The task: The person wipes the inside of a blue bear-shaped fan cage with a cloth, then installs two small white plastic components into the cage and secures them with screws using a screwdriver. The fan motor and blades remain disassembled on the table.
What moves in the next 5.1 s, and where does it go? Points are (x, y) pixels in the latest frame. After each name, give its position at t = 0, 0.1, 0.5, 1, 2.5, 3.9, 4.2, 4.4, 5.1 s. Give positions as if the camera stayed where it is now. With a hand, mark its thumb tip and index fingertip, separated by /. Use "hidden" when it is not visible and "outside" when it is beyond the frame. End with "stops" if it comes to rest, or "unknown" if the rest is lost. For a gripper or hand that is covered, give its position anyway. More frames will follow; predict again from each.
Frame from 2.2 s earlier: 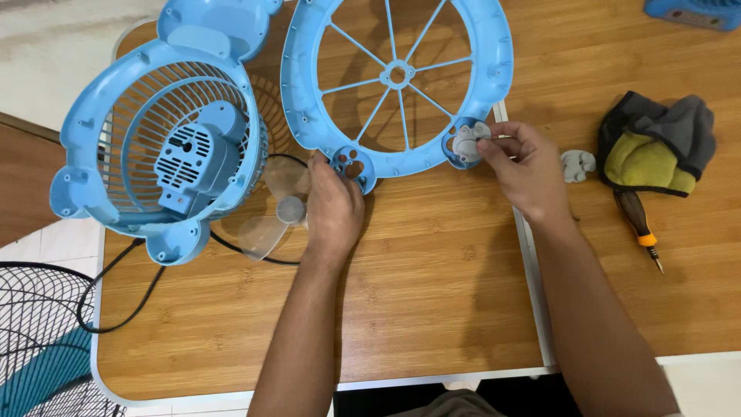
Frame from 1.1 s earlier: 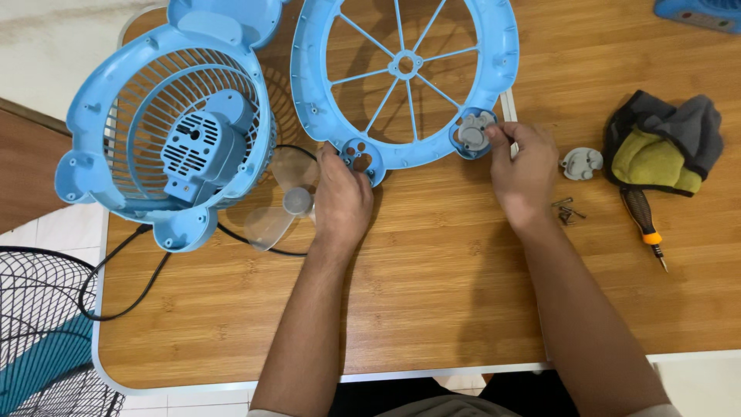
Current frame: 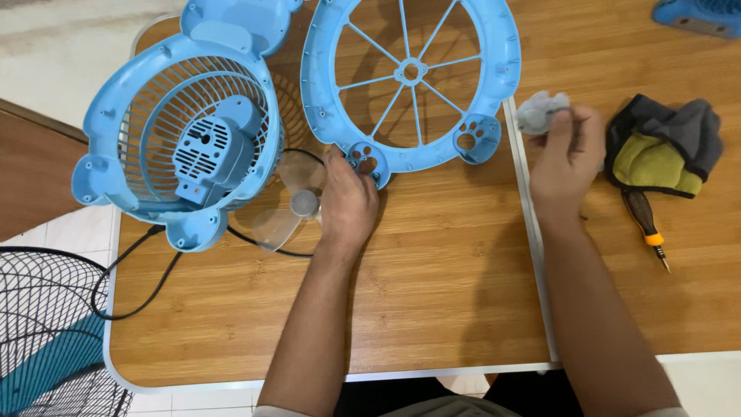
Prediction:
small white paw-shaped plastic insert: (540, 112) (533, 106) (389, 161) (374, 153) (370, 167) (374, 170) stops
left hand: (362, 174)/(336, 141) (362, 174)/(342, 141) (393, 186)/(350, 141) (393, 187)/(344, 142) (391, 190)/(350, 141) (390, 191)/(353, 147) (390, 190)/(351, 142) (390, 189)/(353, 141) (393, 193)/(358, 144)
right hand: (562, 108)/(554, 112) (549, 111)/(544, 109) (401, 154)/(397, 141) (392, 143)/(388, 134) (379, 165)/(378, 150) (374, 166)/(381, 156) (374, 167)/(384, 157) (376, 169)/(386, 160) (378, 172)/(379, 158)

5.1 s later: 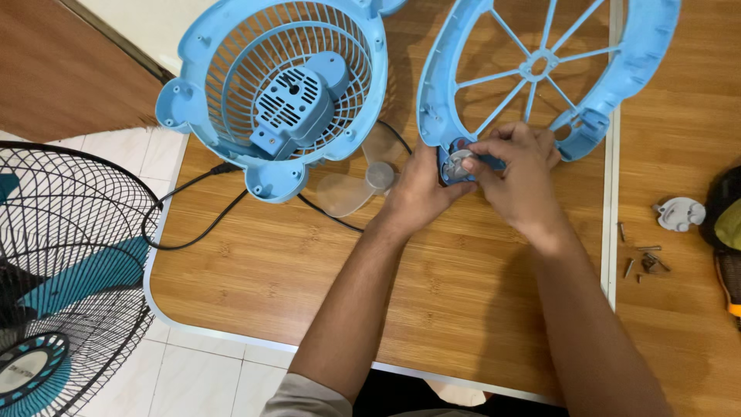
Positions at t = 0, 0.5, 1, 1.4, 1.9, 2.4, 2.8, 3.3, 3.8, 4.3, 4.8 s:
blue spoked front fan cage: (538, 66) (558, 93) (572, 118) (567, 103) (571, 102) (567, 92) (559, 97) (537, 68) (519, 54) (518, 60) (511, 58)
left hand: (474, 189)/(453, 130) (467, 185)/(459, 142) (468, 181)/(462, 145) (467, 183)/(464, 147) (470, 181)/(461, 144) (470, 181)/(458, 142) (471, 184)/(461, 153) (472, 185)/(463, 147) (475, 191)/(453, 155) (475, 190)/(464, 162) (476, 189)/(453, 161)
right hand: (464, 164)/(469, 149) (464, 174)/(471, 159) (465, 172)/(469, 162) (467, 168)/(470, 157) (473, 168)/(478, 157) (471, 168)/(480, 157) (474, 170)/(482, 160) (470, 164)/(482, 156) (472, 162)/(484, 152) (475, 175)/(482, 163) (478, 176)/(480, 169)

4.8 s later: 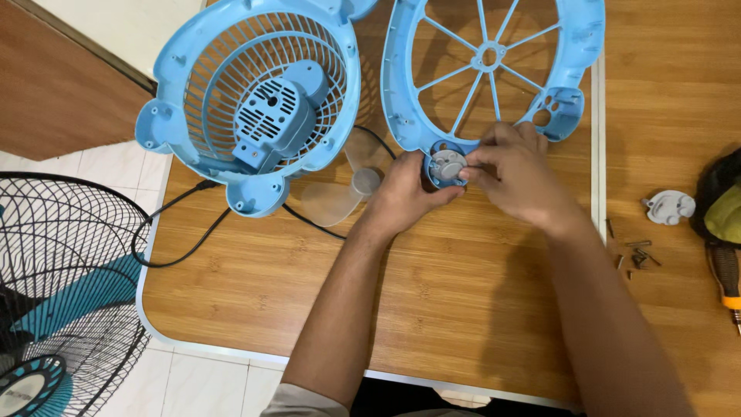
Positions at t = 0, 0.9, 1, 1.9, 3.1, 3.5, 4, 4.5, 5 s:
blue spoked front fan cage: (489, 57) (489, 56) (491, 54) (472, 50) (488, 48) (505, 53) (510, 62) stops
small white paw-shaped plastic insert: (448, 166) (446, 164) (445, 162) (438, 159) (562, 175) (605, 142) (550, 151) (555, 141) (557, 138)
left hand: (461, 191)/(437, 163) (460, 192)/(451, 165) (460, 190)/(448, 162) (456, 186)/(441, 165) (465, 184)/(439, 155) (449, 180)/(437, 146) (450, 171)/(429, 134) stops
right hand: (462, 177)/(465, 170) (454, 164)/(466, 164) (452, 159)/(466, 158) (457, 173)/(442, 140) (573, 174)/(571, 162) (618, 143)/(614, 134) (564, 150)/(562, 140) (568, 146)/(576, 144) (560, 150)/(571, 144)

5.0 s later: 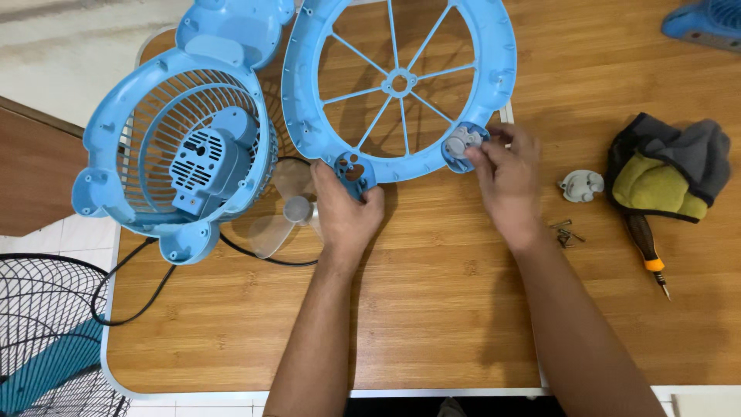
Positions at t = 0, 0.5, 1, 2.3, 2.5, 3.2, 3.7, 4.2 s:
blue spoked front fan cage: (398, 83) (404, 85) (404, 83) (411, 84) stops
small white paw-shaped plastic insert: (463, 142) (494, 141) (462, 146) (480, 148) (473, 149) (467, 154) (472, 151) (464, 153)
right hand: (468, 153)/(477, 146) (492, 150)/(500, 148) (459, 166)/(477, 148) (490, 156)/(497, 144) (483, 154)/(493, 141) (473, 159)/(480, 135) (483, 152)/(485, 145) (475, 162)/(474, 150)

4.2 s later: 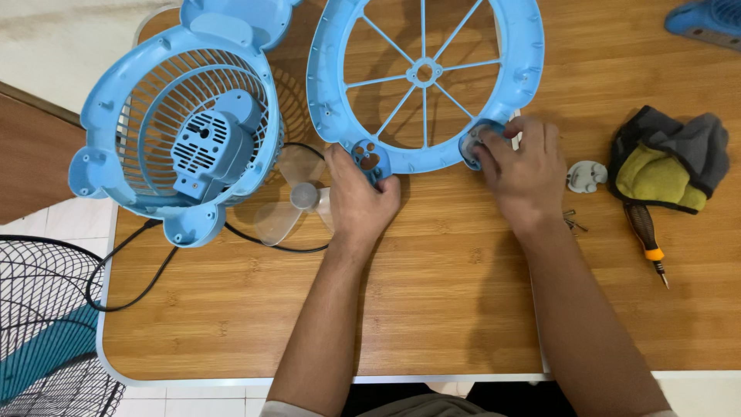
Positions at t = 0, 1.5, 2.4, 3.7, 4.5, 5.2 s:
blue spoked front fan cage: (424, 73) (426, 77) (434, 85) (435, 83) (433, 79) (442, 78)
small white paw-shaped plastic insert: (474, 142) (476, 148) (477, 156) (479, 154) (482, 148) (491, 151)
right hand: (484, 152)/(484, 140) (478, 146)/(523, 115) (474, 154)/(474, 157) (473, 157)/(478, 148) (477, 146)/(495, 134) (605, 169)/(593, 149)

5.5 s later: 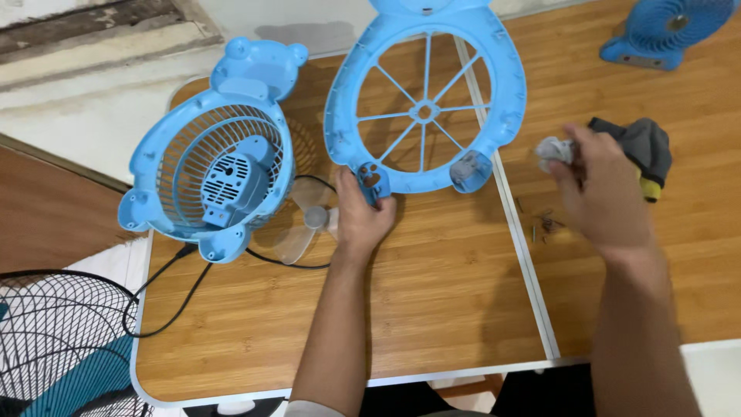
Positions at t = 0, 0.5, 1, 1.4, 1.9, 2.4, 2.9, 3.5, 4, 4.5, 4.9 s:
blue spoked front fan cage: (424, 111) (426, 109) (424, 110) (422, 110) (422, 111) (422, 110) (431, 111) (424, 112) (428, 113) (433, 114) (438, 117)
small white paw-shaped plastic insert: (556, 153) (388, 180) (382, 180) (385, 173) (375, 179) (372, 180) (375, 180) (373, 183) (374, 184) (379, 182) (383, 184)
left hand: (381, 195)/(360, 165) (384, 197)/(357, 159) (387, 200)/(355, 160) (387, 206)/(361, 158) (387, 208)/(361, 156) (386, 206)/(360, 153) (386, 209)/(362, 156) (386, 208)/(363, 155) (387, 210)/(364, 156) (389, 214)/(364, 159) (390, 216)/(368, 165)
right hand: (552, 165)/(561, 135) (400, 191)/(393, 181) (396, 201)/(386, 186) (404, 202)/(383, 186) (394, 203)/(377, 190) (383, 190)/(378, 173) (385, 188)/(379, 175) (379, 185)/(377, 175) (385, 186)/(381, 176) (380, 188)/(402, 148) (384, 194)/(399, 142)

